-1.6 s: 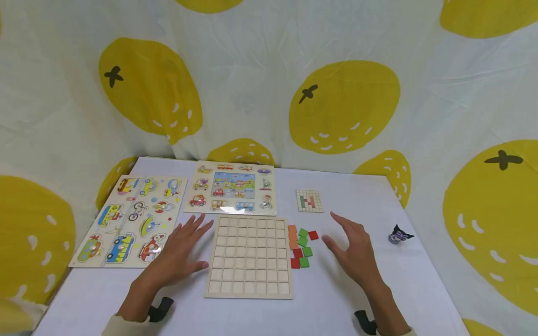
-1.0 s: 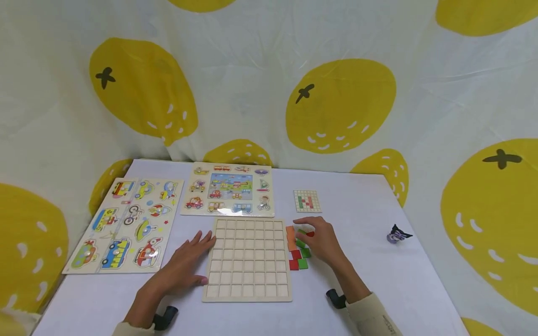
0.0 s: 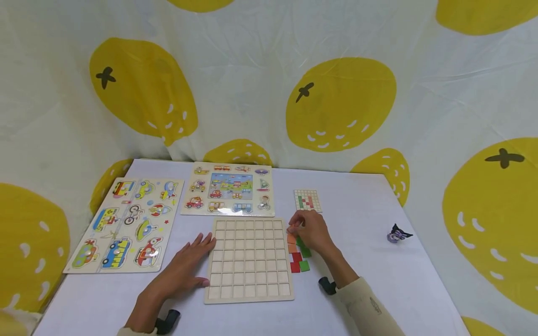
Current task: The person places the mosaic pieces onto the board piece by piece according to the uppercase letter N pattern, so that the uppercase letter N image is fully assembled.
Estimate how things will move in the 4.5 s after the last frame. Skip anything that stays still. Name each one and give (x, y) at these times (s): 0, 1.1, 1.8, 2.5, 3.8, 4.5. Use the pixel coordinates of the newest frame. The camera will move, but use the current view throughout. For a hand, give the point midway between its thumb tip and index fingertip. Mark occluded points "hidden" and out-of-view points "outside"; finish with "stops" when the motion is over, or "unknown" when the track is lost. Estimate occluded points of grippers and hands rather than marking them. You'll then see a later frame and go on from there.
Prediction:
orange square mosaic tile: (291, 230) (260, 243) stops
orange square mosaic tile: (292, 239) hidden hidden (292, 239) (262, 254) (260, 255)
right hand: (294, 229) (266, 242) (284, 235) (295, 240) (270, 253) (275, 249)

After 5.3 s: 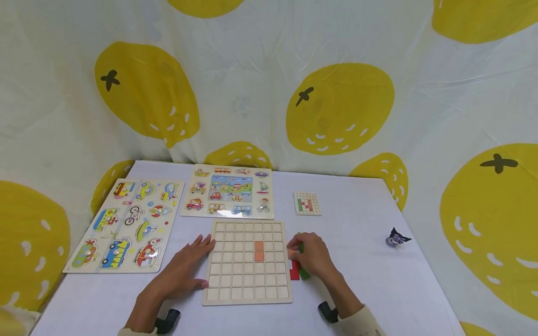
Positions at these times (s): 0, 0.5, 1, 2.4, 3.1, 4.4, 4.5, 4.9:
orange square mosaic tile: (293, 253) (293, 253) (273, 264) (259, 267) stops
red square mosaic tile: (311, 238) (311, 238) (311, 238) (311, 238) (311, 238) (304, 244) (300, 247) (280, 259)
right hand: (293, 254) (296, 253) (280, 263) (275, 261) (316, 239) (311, 243) (307, 246) (289, 259)

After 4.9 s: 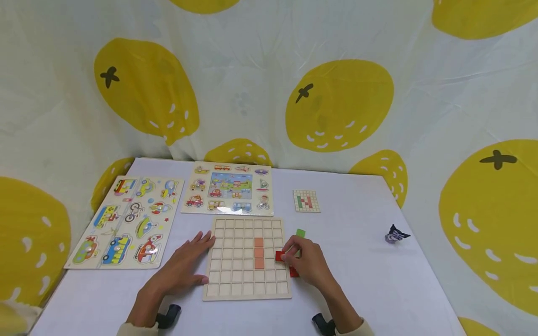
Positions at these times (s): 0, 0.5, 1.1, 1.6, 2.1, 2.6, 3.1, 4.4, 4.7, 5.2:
red square mosaic tile: (280, 256) (263, 270) (259, 276) stops
red square mosaic tile: (295, 262) (295, 262) (295, 262) (295, 262) (297, 260) (292, 260) (265, 264) (249, 264) stops
right hand: (288, 256) (270, 270) (269, 277) (292, 262) (299, 264) (296, 261) (273, 264) (254, 263) (255, 264) (286, 269)

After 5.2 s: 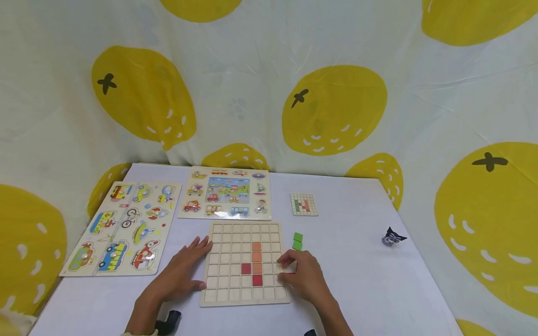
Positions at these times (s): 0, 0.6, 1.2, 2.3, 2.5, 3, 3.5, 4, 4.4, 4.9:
red square mosaic tile: (293, 277) (293, 276) (282, 271) (238, 258) stops
right hand: (284, 273) (296, 281) (288, 270) (245, 258) (243, 257) (243, 258) (272, 244) (302, 238) (303, 239) (299, 236)

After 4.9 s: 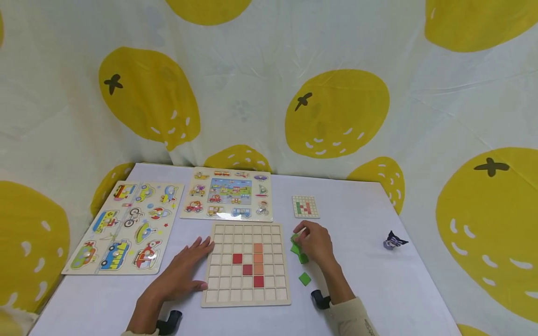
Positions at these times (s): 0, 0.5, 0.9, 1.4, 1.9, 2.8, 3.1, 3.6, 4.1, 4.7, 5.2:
green square mosaic tile: (295, 239) (269, 242) (247, 244) (232, 246) (228, 249) stops
green square mosaic tile: (296, 249) (296, 249) (296, 249) (296, 249) (296, 249) (296, 249) (296, 249) (296, 249) (294, 247) (269, 252) (245, 257)
right hand: (300, 238) (276, 241) (255, 242) (238, 245) (234, 248) (269, 247) (289, 247) (302, 251) (299, 248) (276, 251) (252, 256)

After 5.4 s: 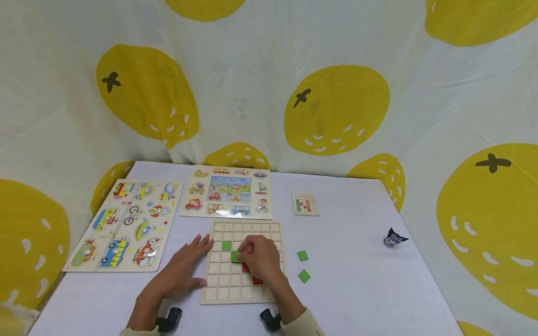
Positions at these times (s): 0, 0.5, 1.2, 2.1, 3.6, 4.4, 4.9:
green square mosaic tile: (303, 256) (303, 256) (303, 256) (302, 255) (259, 260) (230, 266) (224, 267)
right hand: (243, 256) (235, 256) (245, 251) (310, 256) (266, 260) (237, 264) (232, 268)

